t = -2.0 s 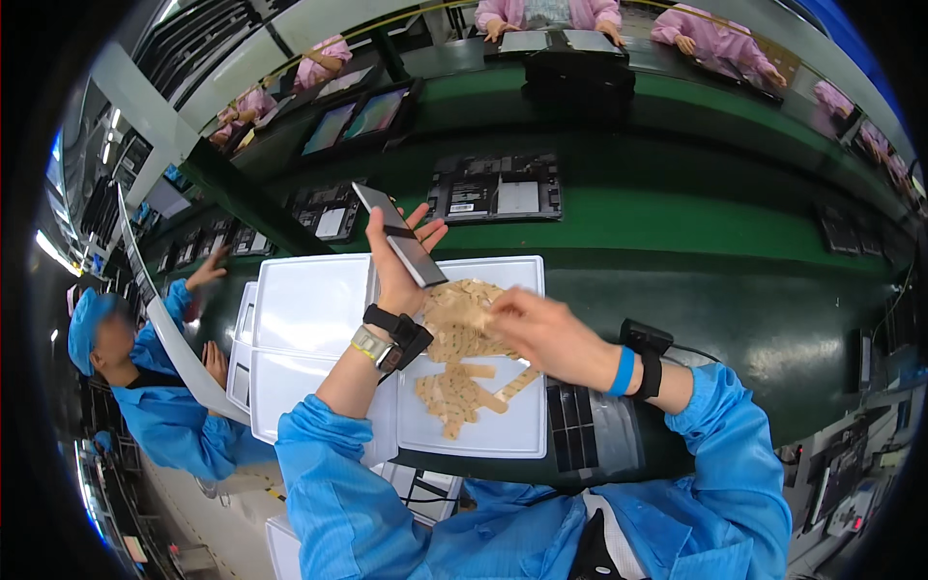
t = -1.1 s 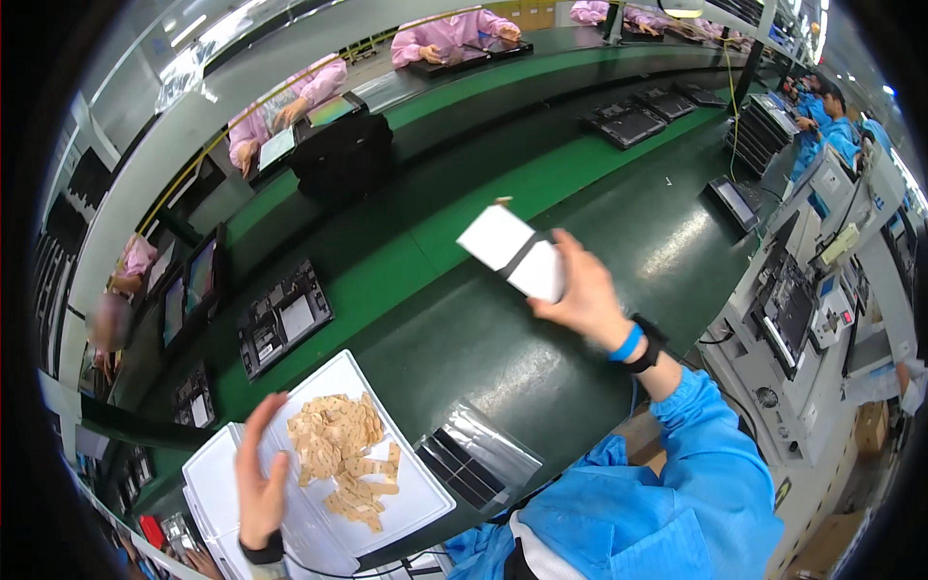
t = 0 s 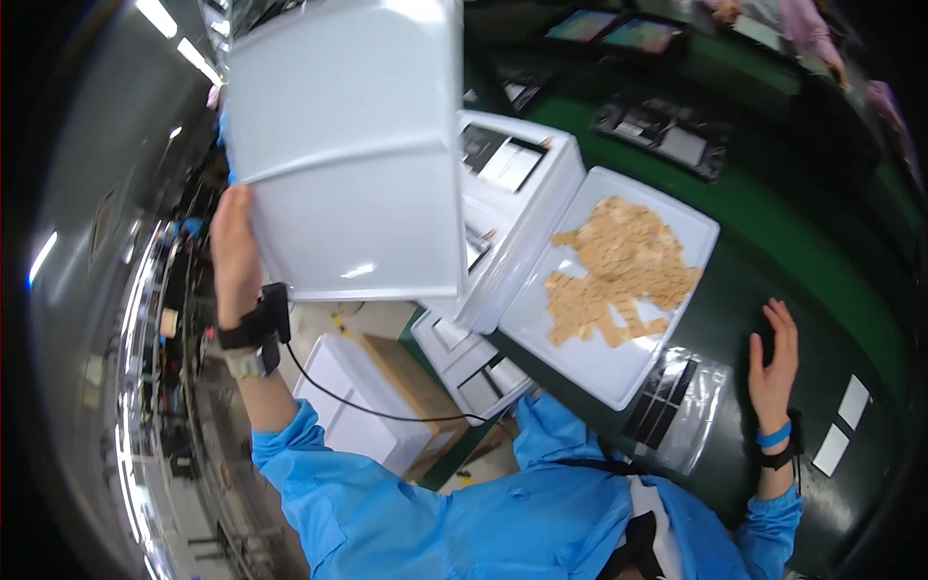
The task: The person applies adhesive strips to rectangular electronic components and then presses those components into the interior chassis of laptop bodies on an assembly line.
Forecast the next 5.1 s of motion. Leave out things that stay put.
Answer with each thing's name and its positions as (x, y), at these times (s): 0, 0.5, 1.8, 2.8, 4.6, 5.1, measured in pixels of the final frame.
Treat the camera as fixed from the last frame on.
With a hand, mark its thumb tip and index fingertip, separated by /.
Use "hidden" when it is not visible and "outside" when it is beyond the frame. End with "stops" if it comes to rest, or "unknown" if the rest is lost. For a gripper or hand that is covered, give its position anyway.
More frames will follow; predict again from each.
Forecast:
flat black and silver battery: (473, 246) (473, 246) (473, 246) (473, 246) (436, 214) (433, 217)
white two-compartment plastic tray: (348, 152) (249, 407) (336, 422) hidden hidden hidden
left hand: (240, 195)/(256, 191) (246, 438)/(251, 433) (353, 422)/(319, 372) (420, 214)/(413, 176) (397, 200)/(396, 179) (492, 154)/(493, 127)
right hand: (763, 333)/(770, 306) (768, 332)/(770, 309) (767, 339)/(765, 319) (756, 333)/(761, 315) (895, 353)/(897, 349) (797, 249)/(788, 245)

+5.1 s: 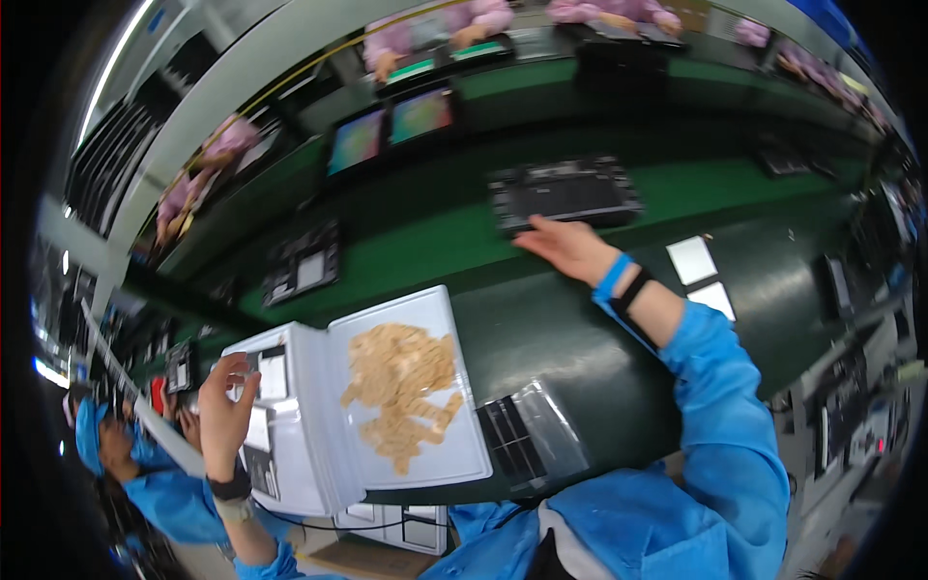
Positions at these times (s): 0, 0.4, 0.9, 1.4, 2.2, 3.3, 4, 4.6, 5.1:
flat black and silver battery: (702, 283) (690, 289) (678, 252) (599, 232) (515, 211) (492, 217) (458, 245) stops
flat black and silver battery: (260, 449) (260, 449) (260, 449) (260, 449) (260, 449) (260, 449) (280, 411) (306, 367) (389, 335)
open black laptop chassis: (566, 196) (427, 222) stops
left hand: (255, 380)/(243, 359) (365, 334)/(367, 303) (601, 292)/(585, 217) (586, 259)/(578, 178) (498, 241)/(480, 175) (494, 249)/(475, 198) (336, 288)/(314, 270) (338, 381)/(279, 326) (393, 319)/(368, 280)
right hand: (536, 222)/(529, 225) (655, 257)/(693, 225) (671, 256)/(697, 196) (646, 212)/(644, 184) (550, 198)/(552, 175) (516, 242)/(510, 196) (520, 236)/(507, 204) (430, 313)/(413, 286) (413, 281)/(408, 275)

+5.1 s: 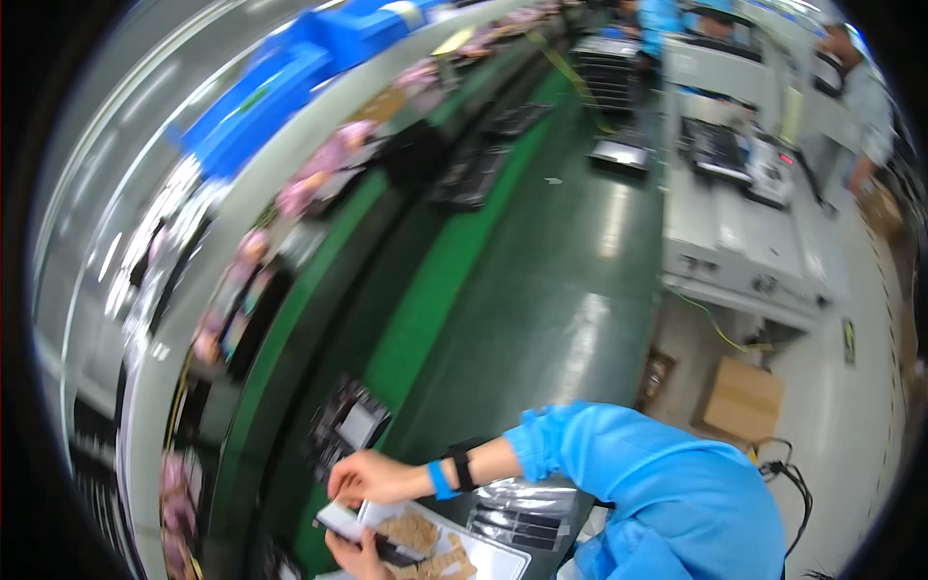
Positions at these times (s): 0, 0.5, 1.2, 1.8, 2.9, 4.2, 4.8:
flat black and silver battery: (362, 534) (349, 525) (346, 539) (339, 539) (341, 542) (334, 551) (333, 558)
left hand: (363, 523)/(329, 513) (342, 525)/(332, 522) (320, 534)/(327, 518) (315, 541)/(317, 525) (313, 527)/(321, 519) (307, 532)/(308, 517) (303, 553)/(305, 526)
right hand: (342, 490)/(337, 489) (351, 517)/(351, 516) (359, 526)/(355, 526) (363, 538)/(361, 534) (376, 519)/(364, 519) (367, 493)/(353, 494) (385, 359)/(385, 354)

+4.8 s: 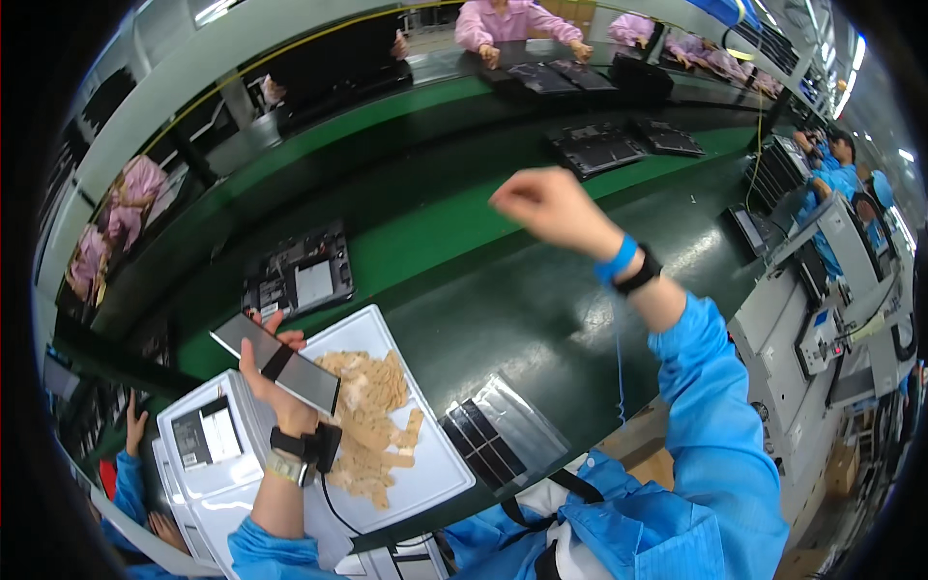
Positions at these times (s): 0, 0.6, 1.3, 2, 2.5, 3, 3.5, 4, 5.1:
flat black and silver battery: (278, 364) (301, 376) (423, 251) (568, 181) (489, 198) (482, 209) (474, 215) (461, 215) (433, 226)
flat black and silver battery: (207, 434) (207, 434) (207, 434) (207, 434) (207, 434) (207, 434) (207, 434) (207, 434) (197, 398)
open black laptop chassis: (597, 148) (602, 162) (489, 196) (467, 209) (441, 214) stops
left hand: (241, 337)/(263, 307) (279, 346)/(291, 309) (449, 283)/(412, 201) (517, 217)/(492, 192) (487, 220)/(469, 168) (473, 240)/(451, 181) (473, 243)/(439, 191) (469, 235)/(445, 195) (203, 391)/(171, 381)
right hand: (508, 203)/(506, 200) (630, 147)/(645, 137) (535, 179)/(555, 161) (600, 179)/(605, 156) (523, 185)/(517, 164) (524, 225)/(508, 169) (514, 226)/(506, 180) (491, 229)/(481, 192) (425, 262)/(404, 236)

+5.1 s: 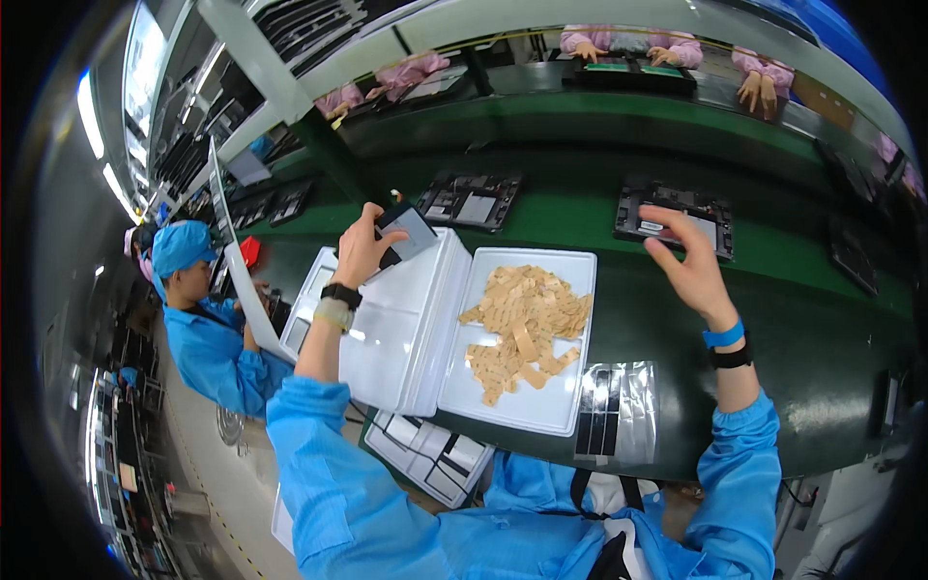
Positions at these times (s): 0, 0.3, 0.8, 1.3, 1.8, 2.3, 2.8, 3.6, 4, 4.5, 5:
flat black and silver battery: (402, 236) (532, 254) (556, 270) (550, 263) (534, 257) (525, 243) (476, 242) (491, 245) (519, 235) (581, 257) (734, 236)
open black laptop chassis: (853, 257) (853, 257) (853, 257) (853, 257) (853, 257) (853, 257) (853, 257) (820, 244) (813, 245) (728, 234) (698, 223)
left hand: (409, 235)/(385, 214) (536, 231)/(524, 221) (561, 247)/(549, 233) (571, 265)/(545, 221) (560, 249)/(527, 220) (536, 224)/(515, 215) (471, 211)/(492, 212) (477, 223)/(502, 219) (502, 236)/(524, 239) (587, 259)/(578, 211) (728, 264)/(741, 196)
right hand: (651, 240)/(645, 213) (589, 235)/(588, 214) (604, 245)/(601, 233) (574, 270)/(574, 262) (553, 284)/(553, 272) (578, 277)/(571, 265) (582, 273)/(577, 258) (848, 269)/(860, 274) (836, 263)/(853, 261) (759, 259)/(784, 237) (757, 229)/(762, 195)

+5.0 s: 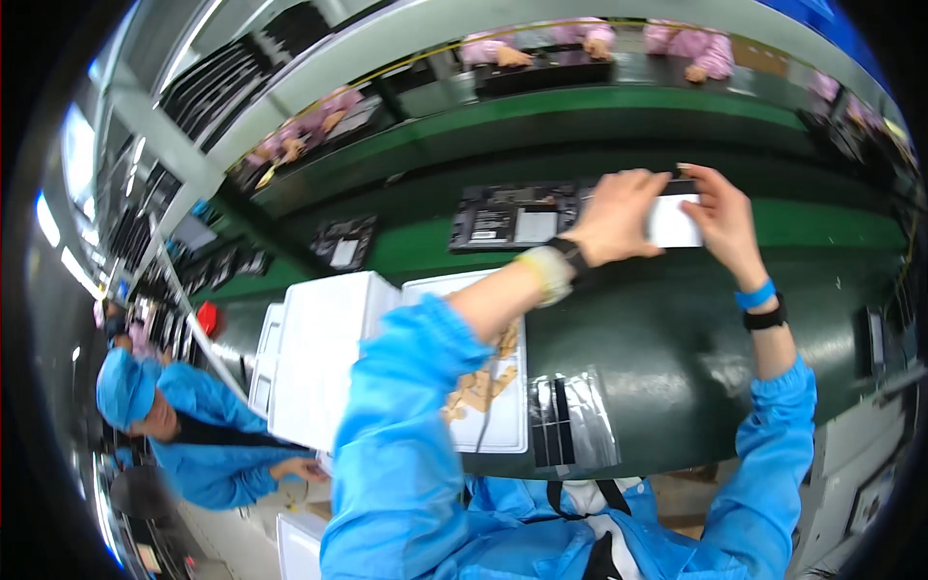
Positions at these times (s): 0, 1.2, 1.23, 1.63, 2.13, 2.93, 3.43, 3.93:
flat black and silver battery: (655, 217) (635, 218) (636, 218) (626, 222) (618, 220) (597, 219) (578, 226) (578, 226)
left hand: (658, 246)/(660, 172) (614, 249)/(608, 187) (613, 248)/(607, 187) (603, 249)/(600, 190) (595, 246)/(595, 191) (591, 241)/(581, 199) (514, 282)/(510, 237) (323, 356)/(323, 350)
right hand: (685, 202)/(684, 166) (664, 211)/(663, 193) (663, 212)/(663, 194) (654, 215)/(653, 195) (642, 248)/(646, 190) (621, 240)/(628, 200) (635, 234)/(642, 197) (649, 235)/(654, 206)

